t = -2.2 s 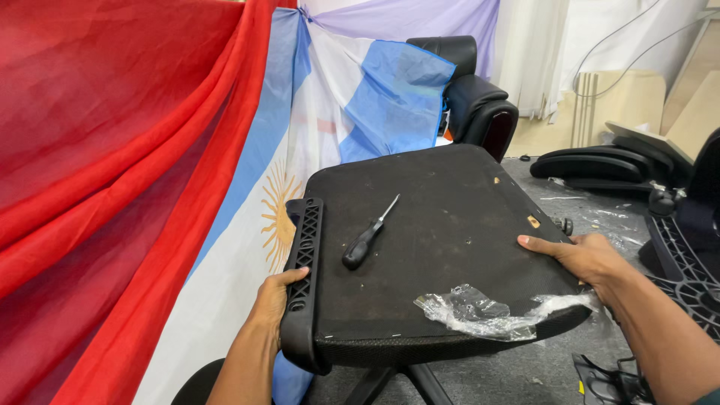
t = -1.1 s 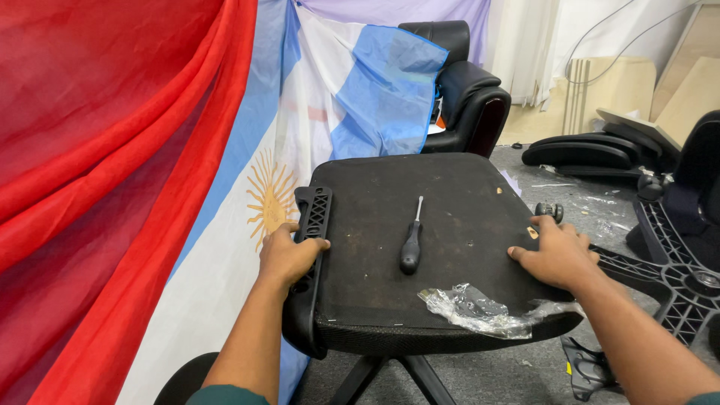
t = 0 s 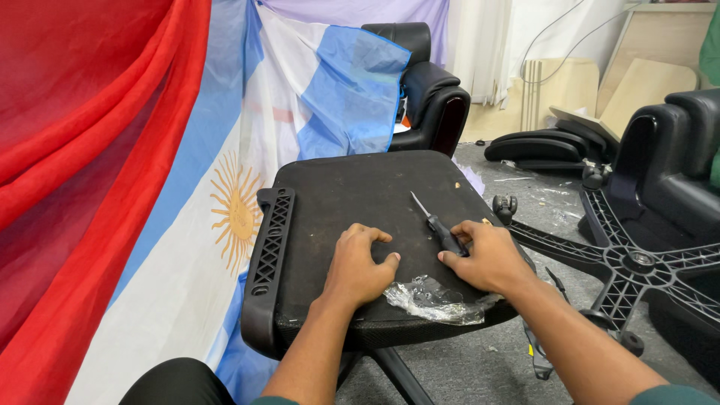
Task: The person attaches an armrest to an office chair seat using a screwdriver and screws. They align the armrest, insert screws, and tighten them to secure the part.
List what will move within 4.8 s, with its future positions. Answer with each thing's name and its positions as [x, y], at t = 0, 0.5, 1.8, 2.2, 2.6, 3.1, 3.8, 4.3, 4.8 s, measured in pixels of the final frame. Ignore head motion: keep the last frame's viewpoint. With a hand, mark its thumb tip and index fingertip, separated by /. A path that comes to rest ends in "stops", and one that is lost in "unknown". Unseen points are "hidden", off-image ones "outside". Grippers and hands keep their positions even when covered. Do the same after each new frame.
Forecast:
black-handled screwdriver: [439, 228] [377, 247] stops
left hand: [394, 259]/[387, 241] [373, 262]/[380, 244] [485, 237]/[492, 227] [595, 268]/[602, 259] [712, 322]/outside outside outside outside outside
right hand: [445, 257]/[458, 235] [389, 273]/[397, 240] [515, 267]/[518, 248] [642, 296]/[646, 277] outside outside outside outside outside

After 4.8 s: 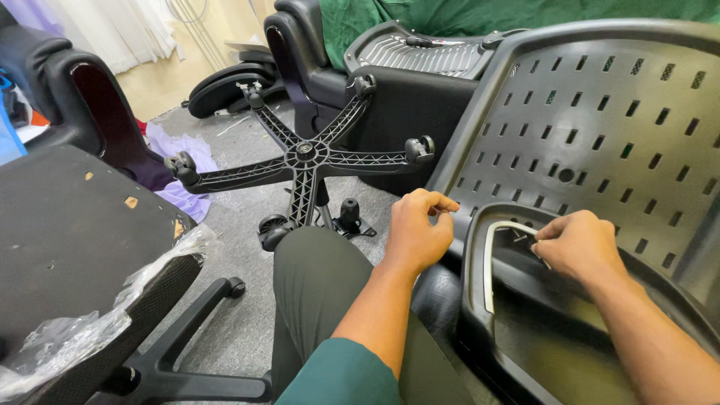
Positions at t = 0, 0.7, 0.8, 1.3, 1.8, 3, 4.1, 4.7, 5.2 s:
bunch of brass screws: [536, 247] [541, 243] [541, 243] [544, 244] [539, 242] hidden [94, 262] [105, 278] [92, 296]
left hand: [445, 214]/[455, 208] [450, 213]/[459, 207] [450, 215]/[458, 209] [451, 214]/[459, 209] [449, 213]/[457, 207] [333, 202]/[342, 194] [126, 243]/[129, 220] [107, 280]/[53, 281] [102, 284]/[89, 289]
right hand: [537, 248]/[540, 237] [539, 262]/[551, 249] [537, 261]/[550, 247] [548, 260]/[558, 251] [549, 253]/[548, 247] [434, 214]/[436, 204] [168, 244]/[163, 236] [156, 270]/[158, 260] [154, 281]/[146, 272]

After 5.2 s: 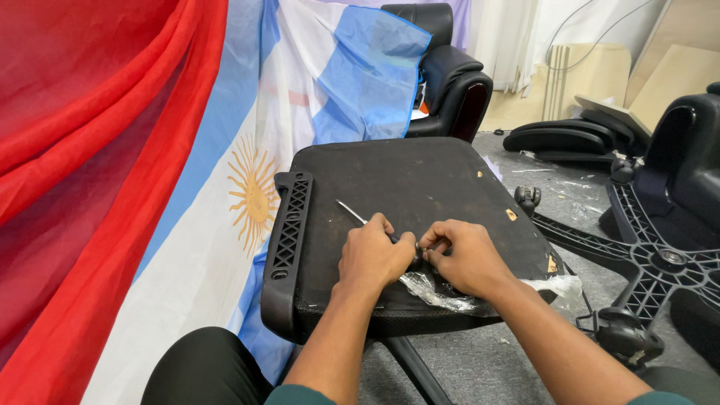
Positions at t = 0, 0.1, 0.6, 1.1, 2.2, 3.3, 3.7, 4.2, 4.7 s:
black office chair seat: [411, 225] [411, 225] [411, 225] [411, 225] [399, 218] [388, 205] stops
black plastic loop armrest: [286, 247] [286, 247] [286, 247] [286, 247] [304, 254] [334, 266] [328, 265] [329, 265] [336, 272]
black-handled screwdriver: [380, 231] [375, 230] [378, 234] [390, 229] [388, 238] [388, 217] stops
bunch of brass screws: [421, 250] [422, 248] [427, 246] hidden hidden [457, 212] stops
left hand: [409, 240]/[388, 234] [407, 239]/[384, 236] [403, 235]/[379, 231] [395, 224]/[385, 217] [315, 246]/[315, 269] [356, 237]/[280, 227] [345, 232]/[302, 225] [351, 237]/[284, 225] [369, 246]/[291, 230]
right hand: [427, 255]/[425, 244] [429, 256]/[429, 245] [432, 258]/[431, 242] [405, 250]/[415, 232] [421, 259]/[427, 236] [388, 290]/[383, 268] [373, 296]/[372, 265] [383, 343]/[370, 260] [393, 347]/[375, 260]

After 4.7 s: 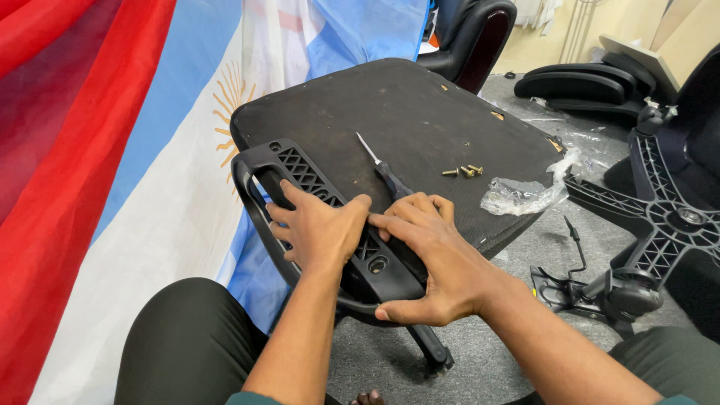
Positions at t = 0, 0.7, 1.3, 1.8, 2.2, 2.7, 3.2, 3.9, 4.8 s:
single brass screw: [450, 172] [450, 172] [450, 172] hidden hidden hidden [403, 229] [399, 269] [398, 271]
left hand: [364, 206]/[276, 185] [372, 209]/[285, 187] [368, 214]/[280, 186] [370, 216]/[280, 188] [371, 216]/[283, 187] [376, 214]/[285, 185] [377, 215]/[284, 190] [380, 216]/[285, 189] [375, 214]/[285, 193]
right hand: [387, 318]/[370, 222] [404, 320]/[379, 231] [399, 245]/[392, 221] [411, 225]/[410, 198] [410, 212]/[417, 194] [452, 183]/[442, 177] [411, 239]/[409, 231] [407, 271]/[399, 263] [403, 274]/[412, 270]

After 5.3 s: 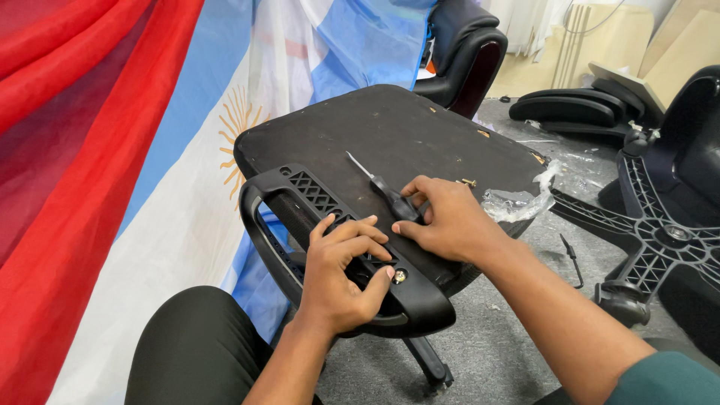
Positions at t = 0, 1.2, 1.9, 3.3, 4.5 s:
black office chair seat: [386, 178] [368, 181] [365, 185] [347, 187] [341, 183]
black plastic loop armrest: [340, 250] [335, 252] [340, 260] [349, 271] [349, 278]
black-handled screwdriver: [386, 191] [437, 148] [451, 179] [510, 199] [517, 192]
single brass screw: [399, 276] hidden [407, 277] [455, 271] [463, 267]
left hand: [384, 271]/[384, 264] [397, 278]/[396, 273] [402, 276]/[405, 273] [449, 311]/[447, 264] [465, 292]/[447, 255]
right hand: [399, 230]/[407, 198] [430, 156]/[457, 62] [436, 178]/[470, 82] [506, 163]/[531, 166] [494, 165]/[512, 142]

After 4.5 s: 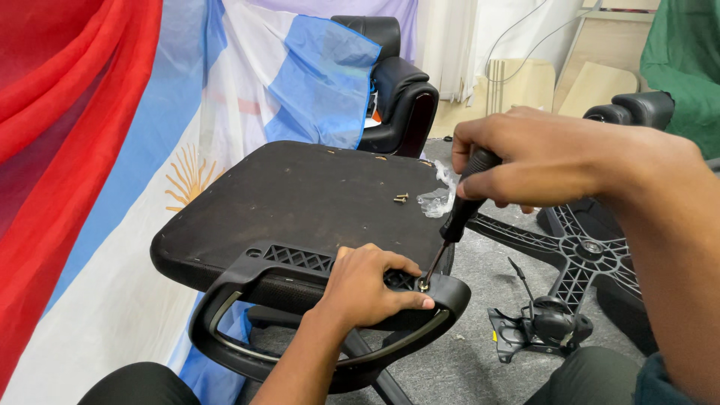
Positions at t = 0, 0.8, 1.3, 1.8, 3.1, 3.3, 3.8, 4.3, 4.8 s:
left hand: [432, 309]/[414, 276] [428, 313]/[419, 281] [424, 294]/[420, 288] [427, 293]/[420, 290] [426, 313]/[422, 283] stops
right hand: [439, 194]/[454, 173] [451, 185]/[482, 190] [461, 198]/[466, 194] [461, 193]/[467, 186] [441, 193]/[453, 187] [438, 182]/[462, 187] [449, 179]/[488, 191] [430, 189]/[446, 180] [450, 179]/[479, 186]

